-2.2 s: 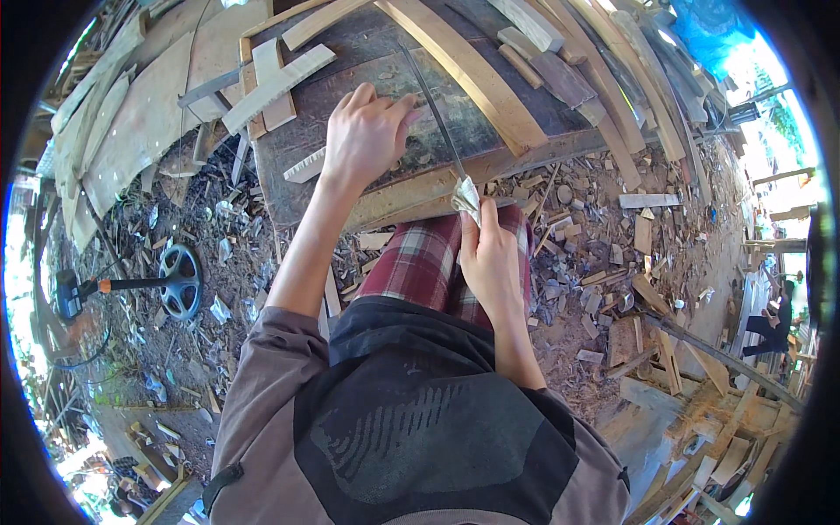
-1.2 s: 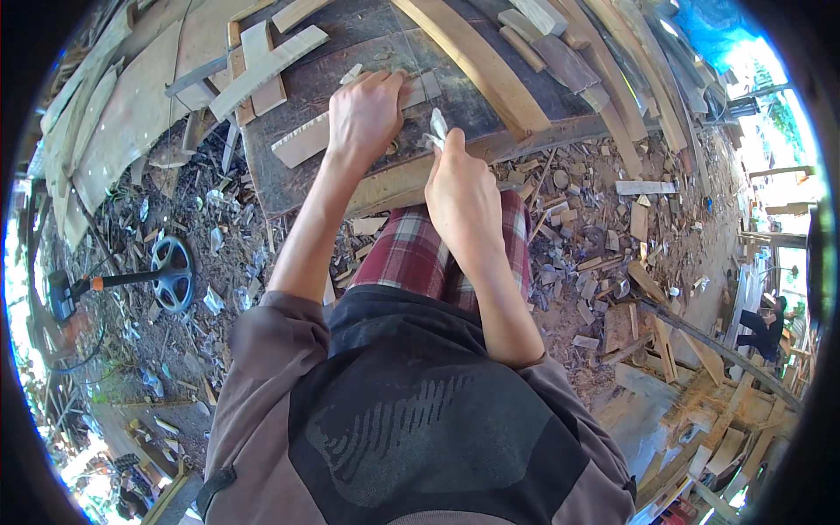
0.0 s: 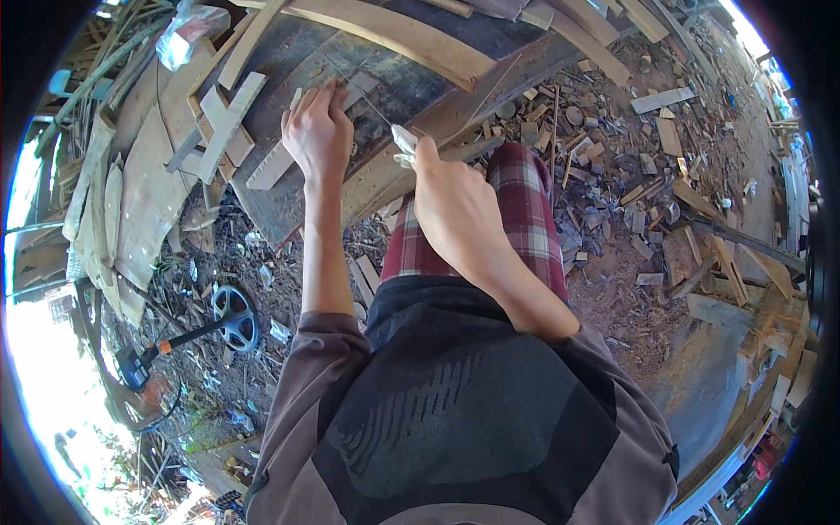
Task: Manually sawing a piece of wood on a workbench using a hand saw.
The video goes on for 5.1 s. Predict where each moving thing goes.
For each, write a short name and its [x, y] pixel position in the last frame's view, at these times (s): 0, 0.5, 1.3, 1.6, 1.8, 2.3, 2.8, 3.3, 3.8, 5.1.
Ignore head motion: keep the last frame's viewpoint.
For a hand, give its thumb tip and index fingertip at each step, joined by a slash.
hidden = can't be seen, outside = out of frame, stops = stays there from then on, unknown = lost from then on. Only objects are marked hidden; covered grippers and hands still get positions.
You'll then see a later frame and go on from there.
hacksaw blade with cloth-wrapped handle: [382, 117] [374, 115] [365, 101] [368, 106] [341, 74] [353, 97] [347, 66] [421, 56] [421, 52] [435, 12]
short tan wooden slat: [310, 129] [306, 124] [305, 124] [304, 123] [308, 123] [304, 124] [304, 121] [308, 124] [306, 129] [341, 145]
left hand: [338, 92]/[334, 82] [325, 88]/[324, 79] [322, 87]/[322, 77] [327, 92]/[324, 78] [328, 93]/[326, 77] [325, 84]/[323, 76] [327, 86]/[326, 73] [323, 81]/[324, 71] [319, 86]/[321, 65] [344, 110]/[356, 103]
right hand: [425, 175]/[430, 165] [423, 176]/[428, 166] [410, 158]/[414, 150] [410, 162]/[415, 155] [374, 131]/[381, 125] [391, 152]/[398, 146] [374, 110]/[388, 111] [459, 119]/[462, 123] [451, 131]/[448, 124] [460, 81]/[443, 81]

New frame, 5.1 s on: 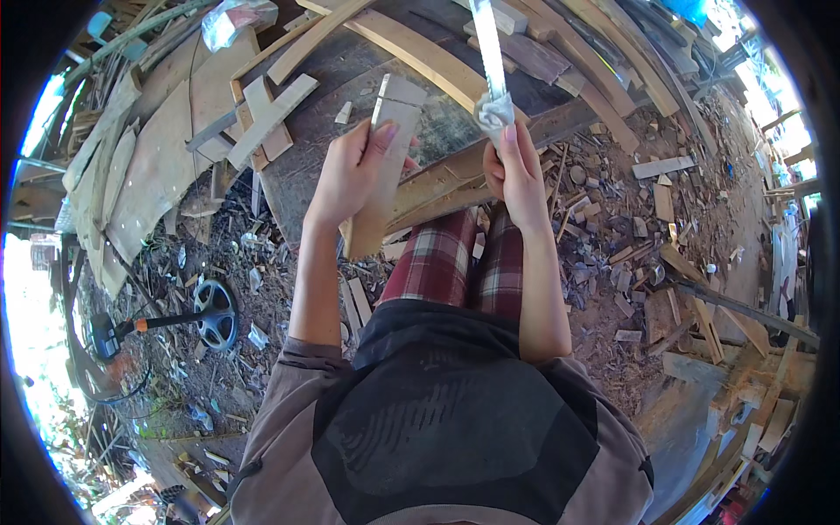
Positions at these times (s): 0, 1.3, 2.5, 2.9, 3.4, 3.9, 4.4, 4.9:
hacksaw blade with cloth-wrapped handle: [493, 66] [440, 184] [420, 147] [416, 97] [420, 132] [417, 138] [424, 145] [419, 148]
short tan wooden slat: [383, 164] hidden [356, 164] [344, 149] stops
right hand: [501, 131]/[484, 128] [466, 246]/[474, 241] [437, 193]/[450, 199] [434, 164]/[445, 169] [448, 189]/[459, 194] [446, 186]/[459, 192] [455, 195]/[469, 200] [444, 194]/[458, 198]

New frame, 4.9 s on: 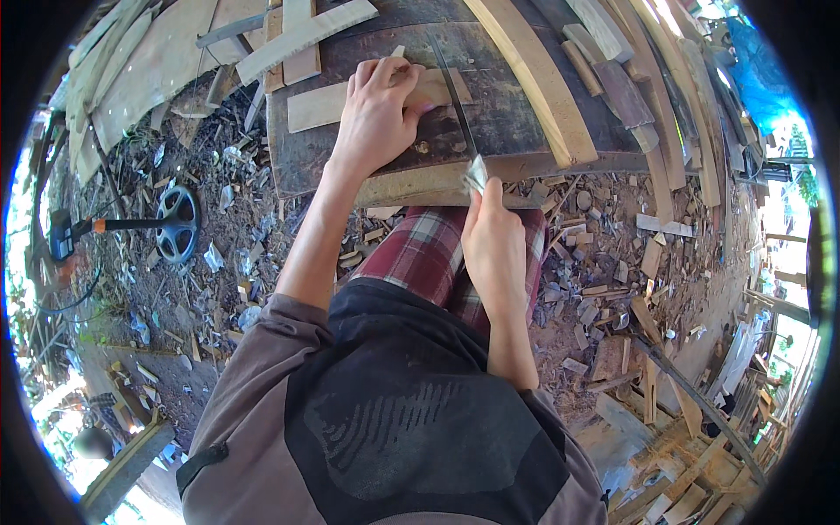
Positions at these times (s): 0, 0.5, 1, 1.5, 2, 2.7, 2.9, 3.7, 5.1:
hacksaw blade with cloth-wrapped handle: [466, 131] [465, 129] [468, 113] [460, 123] [465, 130] [463, 109] [465, 140] [462, 115] [460, 119]
right hand: [474, 193]/[487, 202] [470, 192]/[481, 200] [477, 177]/[486, 183] [462, 184]/[475, 189] [473, 193]/[484, 195] [473, 174]/[484, 179] [471, 203]/[482, 205] [468, 170]/[477, 177] [463, 189]/[472, 189]

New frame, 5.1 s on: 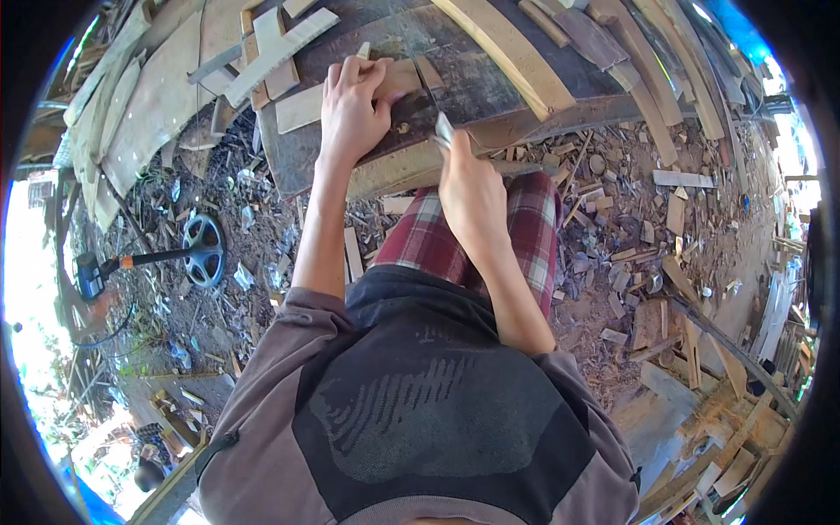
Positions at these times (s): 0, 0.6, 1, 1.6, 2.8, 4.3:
hacksaw blade with cloth-wrapped handle: [430, 96] [428, 93] [425, 91] [434, 119] [462, 91] [461, 91]
short tan wooden slat: [357, 93] [357, 93] [355, 92] [352, 93] [345, 84] [312, 80]
left hand: [387, 94]/[386, 61] [387, 94]/[389, 61] [387, 92]/[387, 60] [386, 93]/[386, 61] [383, 66]/[381, 56] [339, 47]/[335, 46]
right hand: [448, 161]/[458, 159] [443, 155]/[454, 149] [440, 155]/[452, 151] [452, 177]/[461, 175] [496, 139]/[511, 152] [492, 159]/[495, 183]

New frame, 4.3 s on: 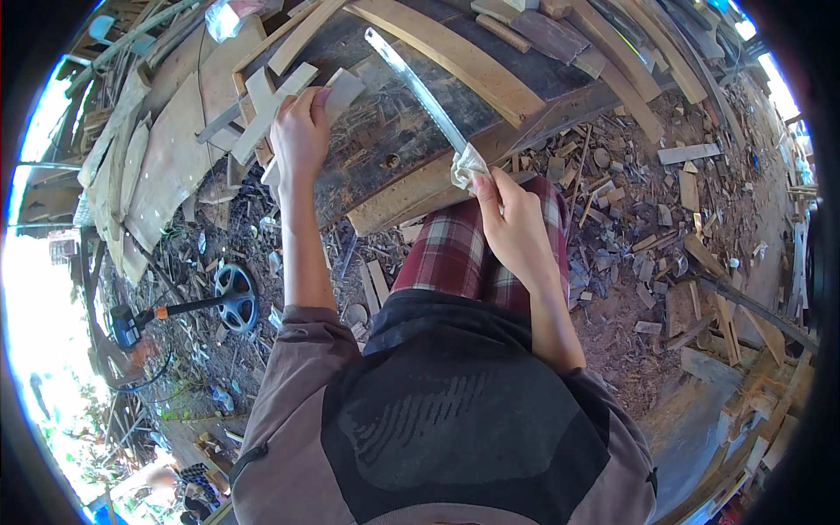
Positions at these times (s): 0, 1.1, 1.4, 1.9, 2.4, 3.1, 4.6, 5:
hacksaw blade with cloth-wrapped handle: [440, 118] [419, 133] [419, 134] [420, 140] [418, 136] [415, 126] [412, 115] [407, 122]
short tan wooden slat: [310, 129] [346, 145] [345, 147] [350, 147] [344, 145] [354, 144] [353, 148] [350, 157]
left hand: [327, 95]/[325, 94] [382, 132]/[361, 105] [385, 132]/[362, 109] [387, 133]/[366, 110] [382, 130]/[361, 108] [387, 133]/[365, 108] [387, 136]/[377, 107] [387, 137]/[371, 114]
right hand: [478, 176]/[488, 198] [455, 177]/[471, 187] [457, 180]/[473, 188] [455, 190]/[469, 192] [455, 182]/[468, 185] [454, 175]/[466, 175] [438, 157]/[450, 160] [435, 157]/[448, 159]

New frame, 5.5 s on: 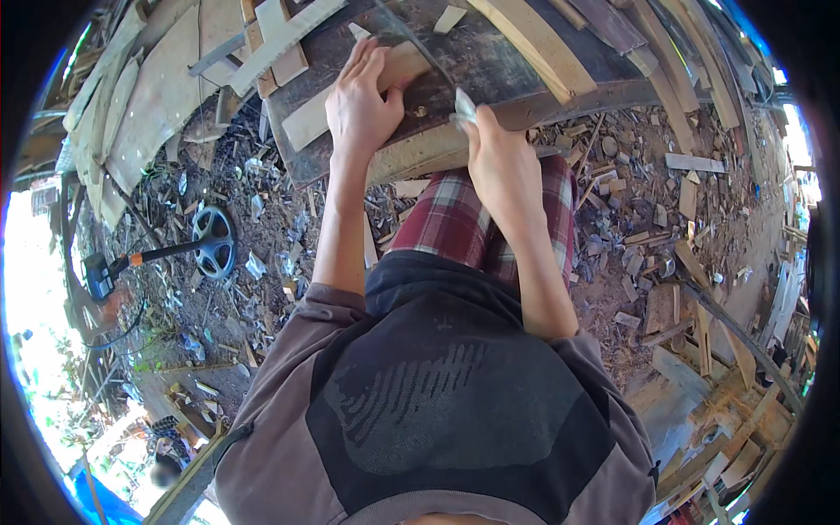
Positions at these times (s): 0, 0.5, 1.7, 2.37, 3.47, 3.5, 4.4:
hacksaw blade with cloth-wrapped handle: [442, 74] [500, 72] outside stops
short tan wooden slat: [354, 94] [342, 96] [326, 71] [279, 35] [342, 30] [340, 34] [350, 30]
short pale wooden slat: [286, 39] [286, 39] [286, 39] [259, 38] [328, 36] [326, 40] [334, 35]
left hand: [403, 83]/[388, 55] [393, 77]/[366, 46] [336, 86]/[305, 65] [292, 41]/[267, 22] [371, 75]/[349, 36] [370, 76]/[349, 41] [381, 84]/[352, 39]
right hand: [469, 129]/[481, 131] [512, 143]/[522, 154] [529, 71]/[523, 66] [541, 135]/[536, 134] [311, 49]/outside stops

